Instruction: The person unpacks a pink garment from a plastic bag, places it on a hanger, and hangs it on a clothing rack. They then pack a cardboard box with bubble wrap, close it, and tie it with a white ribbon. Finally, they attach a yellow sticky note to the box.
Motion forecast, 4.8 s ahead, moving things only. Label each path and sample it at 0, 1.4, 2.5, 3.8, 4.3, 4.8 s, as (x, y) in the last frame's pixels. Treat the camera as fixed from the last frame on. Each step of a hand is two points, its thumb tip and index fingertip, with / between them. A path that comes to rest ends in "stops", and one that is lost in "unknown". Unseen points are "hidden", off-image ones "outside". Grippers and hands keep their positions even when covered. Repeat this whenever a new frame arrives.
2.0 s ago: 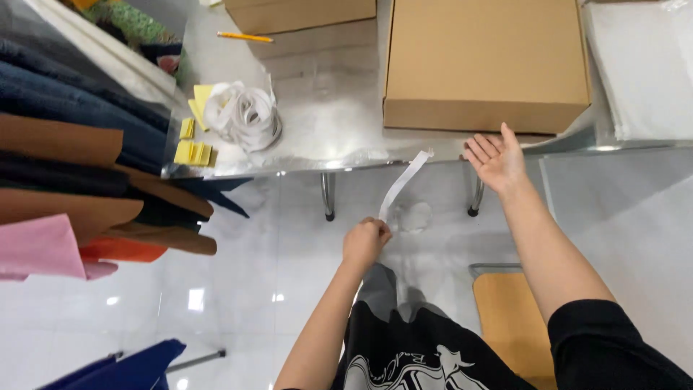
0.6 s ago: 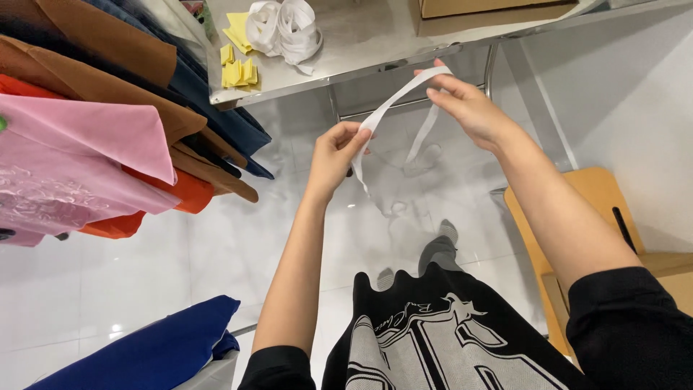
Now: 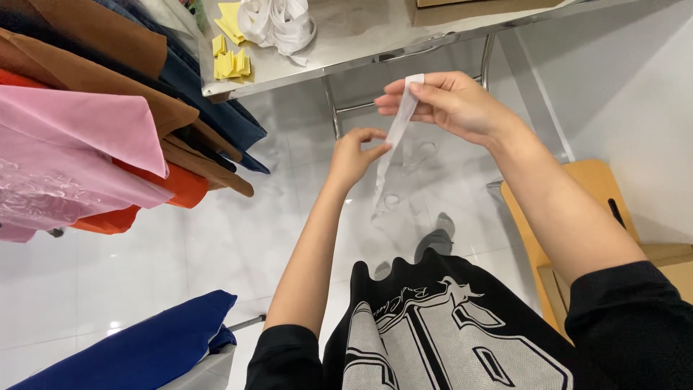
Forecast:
long white ribbon strip: (398, 125) (449, 85) (390, 91) (402, 98) (396, 98) (454, 90)
left hand: (391, 147)/(386, 135) (447, 137)/(465, 138) (379, 73)/(382, 52) (405, 52)/(399, 29) (372, 55)/(380, 61) (420, 81)/(471, 111)
right hand: (410, 86)/(385, 88) (465, 25)/(431, 23) (384, 102)/(366, 95) (407, 93)/(381, 124) (401, 118)/(386, 119) (447, 50)/(430, 49)

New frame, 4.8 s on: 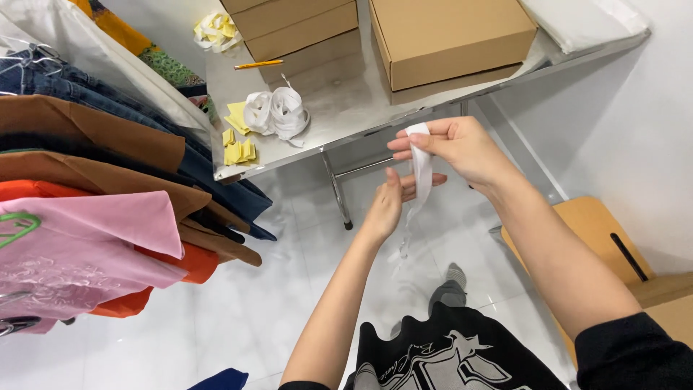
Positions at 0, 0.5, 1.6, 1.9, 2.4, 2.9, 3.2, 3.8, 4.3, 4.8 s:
long white ribbon strip: (421, 165) (425, 178) (433, 159) (438, 162) (411, 175) (428, 172) (430, 172) (405, 180) (420, 176) (353, 190)
left hand: (392, 161)/(442, 176) (447, 160)/(445, 155) (450, 187)/(449, 174) (460, 189)/(457, 171) (406, 152)/(405, 142) (426, 175)/(442, 184) (456, 202)/(453, 194) (403, 156)/(408, 154) (434, 190)/(438, 191) (360, 177)/(358, 176)
right hand: (408, 138)/(396, 136) (457, 136)/(422, 155) (423, 149)/(411, 137) (437, 137)/(416, 139) (413, 203)/(404, 198) (429, 155)/(414, 148) (443, 135)/(413, 156) (413, 191)/(399, 208) (413, 161)/(398, 152) (376, 173)/(352, 191)

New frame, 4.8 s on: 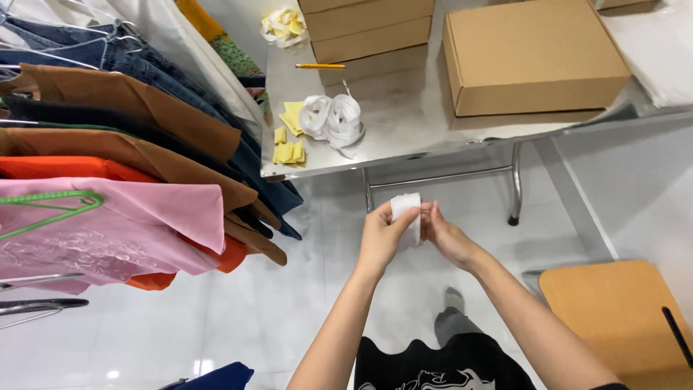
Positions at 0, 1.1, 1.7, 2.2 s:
long white ribbon strip: (406, 214) (327, 113) (336, 109) (336, 109)
left hand: (425, 208)/(422, 205) (307, 119)/(308, 122) (367, 104)/(373, 102) (416, 95)/(424, 94)
right hand: (435, 202)/(404, 215) (328, 118)/(320, 111) (501, 123)/(505, 120) (559, 113)/(545, 124)

